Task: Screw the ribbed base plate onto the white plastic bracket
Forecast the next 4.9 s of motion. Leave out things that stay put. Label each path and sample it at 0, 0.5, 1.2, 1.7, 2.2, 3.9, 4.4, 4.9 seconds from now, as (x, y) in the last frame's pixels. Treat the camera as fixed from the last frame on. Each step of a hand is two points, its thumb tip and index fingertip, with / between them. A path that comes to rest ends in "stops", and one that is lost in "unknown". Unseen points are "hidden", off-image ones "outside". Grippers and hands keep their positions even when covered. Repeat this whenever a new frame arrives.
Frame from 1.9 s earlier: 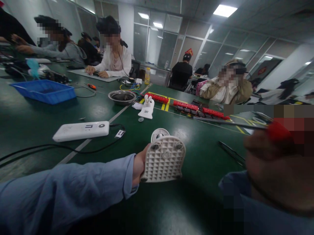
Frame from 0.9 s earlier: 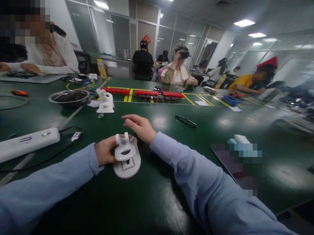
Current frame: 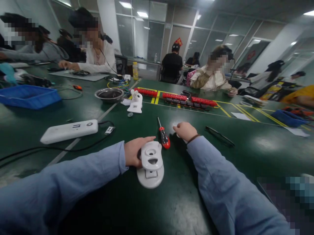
white plastic bracket with ribbed base: (151, 166) (147, 148) (154, 129) (153, 128) (147, 153) (153, 171) (170, 172) (166, 168)
small white forked hinge piece: (175, 133) (186, 133) (186, 133) (186, 133) (186, 133) (165, 128) (179, 119) (178, 124)
left hand: (146, 165)/(154, 137) (145, 148)/(150, 119) (145, 130)/(155, 125) (146, 135)/(153, 132) unknown
right hand: (174, 125)/(179, 130) (163, 117)/(158, 120) (165, 118)/(170, 111) (164, 117)/(170, 110) (154, 131)/(152, 131) (159, 129)/(161, 128) (173, 117)/(173, 118) (170, 125)/(176, 121)

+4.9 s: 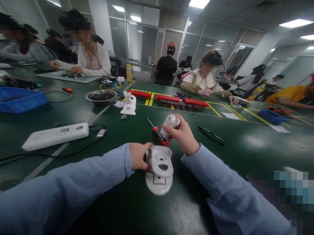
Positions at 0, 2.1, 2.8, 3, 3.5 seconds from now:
white plastic bracket with ribbed base: (160, 169) (165, 185) (159, 158) (159, 160) (156, 162)
small white forked hinge piece: (170, 124) hidden (158, 134) stops
round metal washer: hidden (155, 161) (160, 152) hidden hidden
left hand: (153, 168)/(153, 145) (137, 161)/(162, 148) (153, 147)/(144, 156) (154, 149)/(147, 158) (151, 155)/(146, 157)
right hand: (162, 126)/(168, 122) (161, 161)/(162, 162) (165, 151)/(169, 154) (162, 151)/(166, 153) (157, 153)/(162, 150)

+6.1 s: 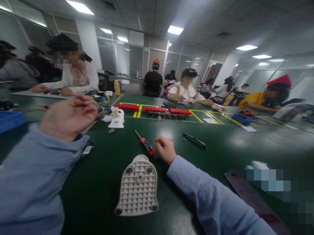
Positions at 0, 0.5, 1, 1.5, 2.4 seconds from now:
red and black screwdriver: (147, 145) (146, 146) (162, 128) (207, 105) (221, 117)
small screw: hidden hidden hidden (135, 132) (139, 144)
left hand: (97, 106)/(100, 105) (127, 131)/(128, 134) (131, 136)/(135, 131) (136, 130)/(139, 122) (139, 143)/(143, 130)
right hand: (157, 143)/(153, 142) (146, 141)/(148, 137) (162, 123)/(158, 118) (210, 96)/(191, 99) (216, 111)/(199, 119)

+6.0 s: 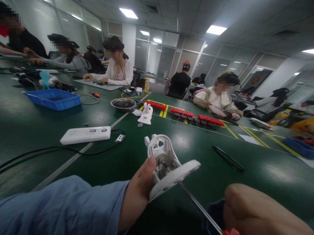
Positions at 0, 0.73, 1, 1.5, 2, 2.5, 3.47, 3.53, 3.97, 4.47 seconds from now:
white plastic bracket with ribbed base: (168, 168) (168, 181) (169, 167) (173, 188) (172, 191) (172, 189) (166, 183) (165, 186) (167, 178) (165, 179)
small white forked hinge piece: (149, 142) (163, 153) (168, 157) (175, 162) (176, 167) (187, 161) (199, 156) stops
round metal washer: (161, 167) hidden hidden hidden hidden (172, 200) (164, 193) (165, 202) hidden hidden
left hand: (157, 156)/(172, 158) (160, 159)/(182, 177) (165, 151)/(175, 162) (172, 181)/(181, 166) (166, 186)/(175, 179) (167, 189)/(179, 160) (173, 171)/(177, 141) (172, 170)/(176, 144) unknown

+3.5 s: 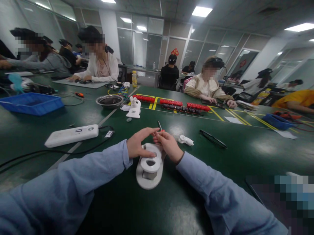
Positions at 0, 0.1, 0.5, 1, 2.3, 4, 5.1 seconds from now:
white plastic bracket with ribbed base: (150, 166) (149, 169) (150, 166) (150, 167) (149, 168) hidden (165, 177)
small white forked hinge piece: (185, 140) (185, 140) (185, 140) (185, 140) (185, 140) (176, 146) (169, 160)
round metal washer: (151, 176) (152, 182) hidden hidden hidden hidden hidden
right hand: (155, 135)/(155, 136) (154, 137)/(153, 138) (159, 139)/(155, 139) (156, 141)/(154, 144) (156, 145)/(153, 148) (171, 141)/(171, 141) (187, 145)/(161, 149)

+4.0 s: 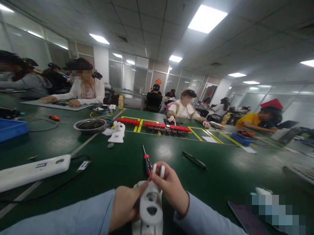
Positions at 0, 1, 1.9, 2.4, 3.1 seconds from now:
white plastic bracket with ribbed base: hidden (148, 217) outside outside (146, 233)
small white forked hinge piece: (158, 175) (152, 192) hidden hidden (147, 194)
round metal washer: hidden hidden outside (136, 222) (146, 182)
right hand: (152, 170)/(153, 169) (163, 176)/(141, 182) outside/(120, 226) (131, 228)/(139, 227) (144, 185)/(147, 193)

